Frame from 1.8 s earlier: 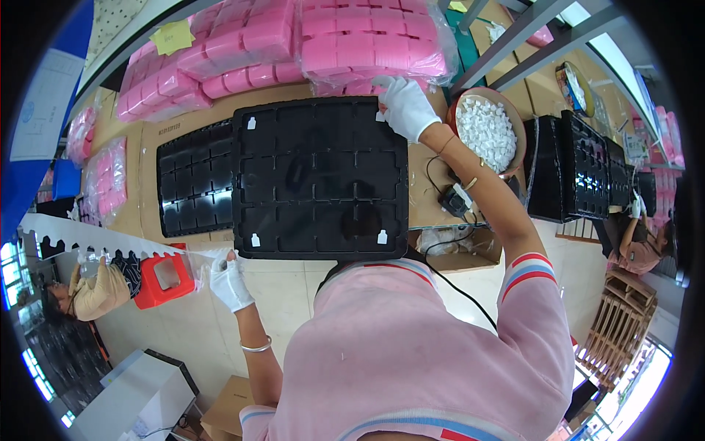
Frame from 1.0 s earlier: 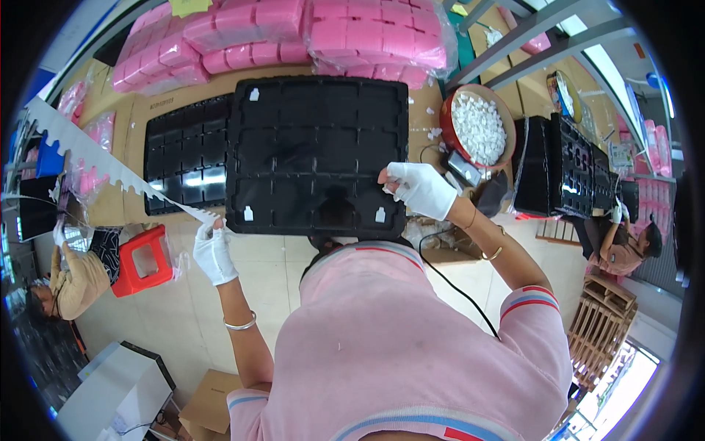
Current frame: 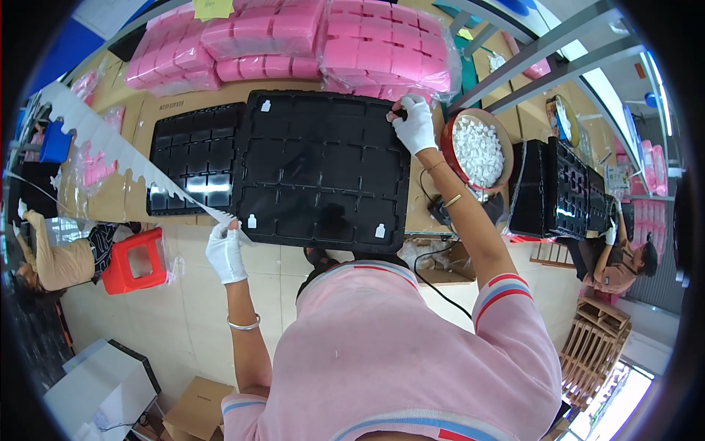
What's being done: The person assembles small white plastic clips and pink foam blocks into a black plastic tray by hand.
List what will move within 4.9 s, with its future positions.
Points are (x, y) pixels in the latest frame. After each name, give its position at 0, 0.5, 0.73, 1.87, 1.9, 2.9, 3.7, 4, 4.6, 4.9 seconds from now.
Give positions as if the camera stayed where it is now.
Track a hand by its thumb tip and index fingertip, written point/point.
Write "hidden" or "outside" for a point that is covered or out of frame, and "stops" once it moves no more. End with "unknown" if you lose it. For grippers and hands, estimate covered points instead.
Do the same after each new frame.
white notched adhesive strip: (130, 154) (132, 141) (134, 138) (119, 156) (121, 151) (160, 169) stops
left hand: (234, 219)/(232, 218) (238, 217)/(236, 217) (239, 216)/(237, 217) (223, 222)/(217, 218) (220, 224)/(213, 220) (250, 210)/(256, 205) (250, 219)/(259, 210) (251, 215)/(259, 205) (248, 217)/(254, 208) (251, 215)/(243, 200)
right hand: (393, 115)/(397, 110) (397, 120)/(398, 111) (394, 112)/(397, 110) (394, 210)/(389, 208) (393, 212)/(388, 210) (388, 222)/(389, 220) (390, 222)/(390, 221) (393, 219)/(391, 217) (395, 214)/(390, 208) (393, 208)/(389, 205)

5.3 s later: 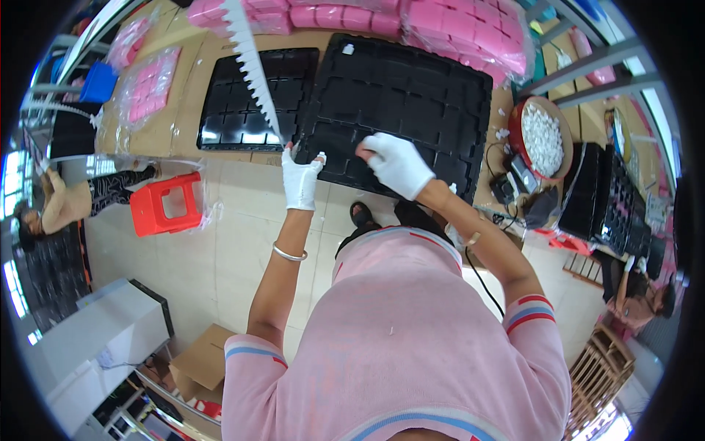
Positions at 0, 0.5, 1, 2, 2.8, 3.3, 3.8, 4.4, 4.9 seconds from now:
small white tab: (348, 49) (348, 49) (348, 49) (357, 51) (358, 51) (363, 74) hidden hidden hidden
left hand: (322, 155)/(292, 143) (332, 153)/(302, 148) (322, 162)/(307, 147) (326, 154)/(307, 148) (327, 151)/(308, 145) (326, 152)/(308, 147) (312, 153)/(297, 149) stops
right hand: (371, 156)/(365, 152) (330, 151)/(334, 150) (331, 155)/(335, 151) (359, 45)/(361, 46) (357, 50)/(362, 43) (371, 72)/(374, 73) (463, 183)/(462, 178) (456, 190)/(457, 188) (449, 200)/(452, 200)

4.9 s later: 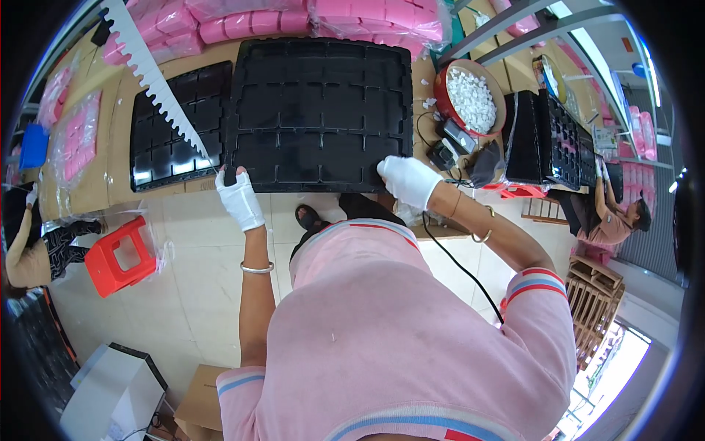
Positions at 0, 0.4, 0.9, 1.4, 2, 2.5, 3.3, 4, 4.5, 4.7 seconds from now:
pink slotted foam sheet: hidden outside outside (378, 1) outside (333, 71) (322, 105) stops
left hand: (240, 166)/(225, 167) (231, 166)/(214, 162) (301, 37)/(299, 30) (319, 24)/(322, 9) outside (248, 115)/(257, 103) (250, 158)/(253, 145) (281, 84)/(260, 64) (296, 194)/(292, 159) (288, 185)/(271, 150)
right hand: (388, 180)/(391, 179) (484, 98)/(480, 90) (446, 42)/(445, 37) (419, 32)/(420, 29) outside (380, 123)/(386, 125) (378, 155)/(377, 139) (360, 96)/(383, 70) (374, 209)/(383, 164) (357, 201)/(361, 158)

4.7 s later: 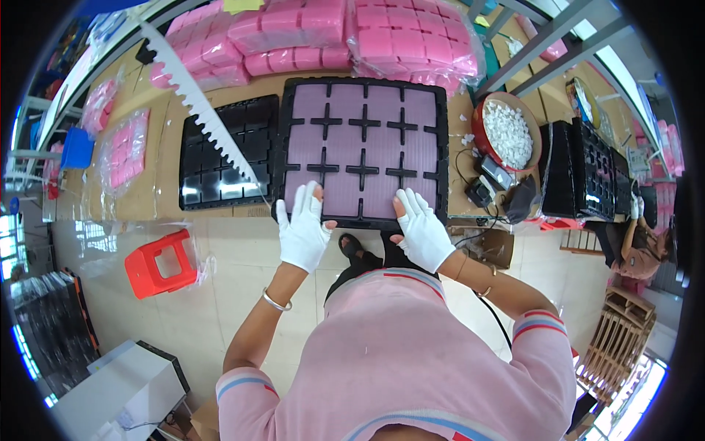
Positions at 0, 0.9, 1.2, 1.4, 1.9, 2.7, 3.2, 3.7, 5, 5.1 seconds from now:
black plastic tray: (362, 148) (303, 139) (148, 211) (166, 200) (233, 149) (226, 158) stops
white notched adhesive strip: (201, 105) (201, 105) (201, 105) (201, 105) (201, 105) (201, 105) (230, 124) (187, 168) (250, 109) (250, 109)
left hand: (332, 220)/(317, 187) (224, 238)/(216, 223) (177, 262)/(172, 259) (186, 235)/(196, 234) (242, 190)/(230, 204) (236, 205)/(217, 205) (269, 194)/(272, 193) (278, 206)/(278, 206) (291, 226)/(292, 228) (291, 225)/(292, 227)
right hand: (396, 238)/(400, 198) (383, 316)/(372, 352) (340, 118)/(318, 107) (247, 101)/(230, 91) (280, 157)/(266, 130) (252, 164)/(243, 151) (287, 201)/(279, 191) (295, 207)/(297, 202) (313, 94)/(316, 88) (312, 95)/(317, 89)

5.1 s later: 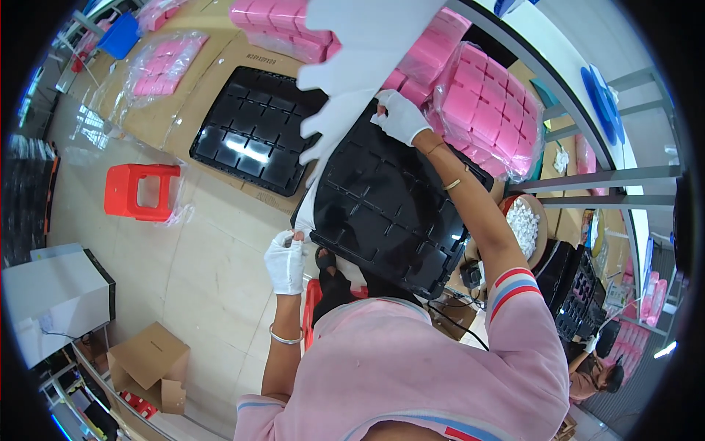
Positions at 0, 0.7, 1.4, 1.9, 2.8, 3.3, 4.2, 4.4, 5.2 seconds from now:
white notched adhesive strip: (339, 116) (254, 136) (321, 164) (293, 168) (311, 152) (365, 152) (357, 144) (379, 138) (226, 121)
small white tab: hidden hidden hidden hidden (382, 265) (427, 277) hidden hidden (427, 277)
left hand: (299, 231)/(298, 232) (301, 231)/(303, 225) (283, 243)/(279, 244) (297, 251)/(296, 251) (328, 244)/(333, 246) (357, 268)/(352, 271) (382, 256)/(384, 255) (378, 249)/(380, 250) (295, 240)/(296, 249)
right hand: (378, 117)/(385, 113) (335, 180)/(334, 173) (327, 218)/(330, 215) (324, 212)/(330, 205) (394, 259)/(395, 255) (432, 271)/(435, 274) (402, 272)/(407, 270) (416, 267)/(421, 269) (474, 180)/(477, 179)

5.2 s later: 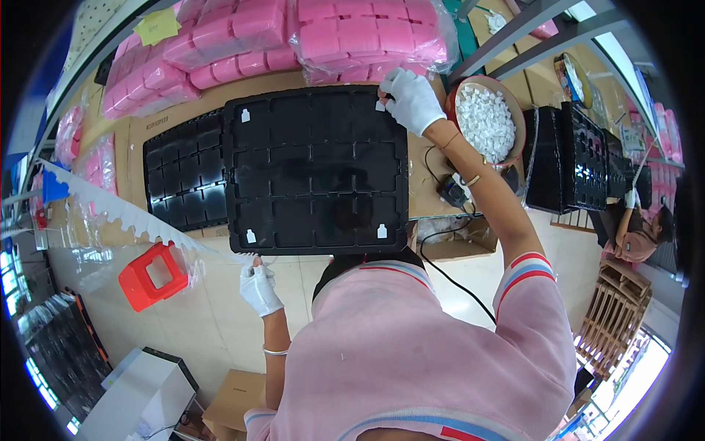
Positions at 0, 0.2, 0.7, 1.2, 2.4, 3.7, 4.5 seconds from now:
white notched adhesive strip: (134, 216) (129, 253) (132, 204) (142, 211) (166, 198) stops
small white tab: (382, 230) (382, 230) (382, 230) (382, 230) (381, 229) (386, 263) hidden
small white tab: (380, 106) (381, 104) (370, 140) (393, 217) hidden hidden hidden
left hand: (256, 256)/(263, 263) (252, 256)/(258, 260) (229, 256)/(233, 256) (230, 250)/(231, 248) (245, 222)/(248, 223) (247, 218)/(249, 220) (374, 180)/(370, 175)
right hand: (388, 100)/(391, 97) (384, 100)/(388, 96) (380, 136)/(381, 133) (397, 216)/(392, 216) (385, 223)/(392, 220) (394, 259)/(397, 256) (398, 204)/(397, 195)

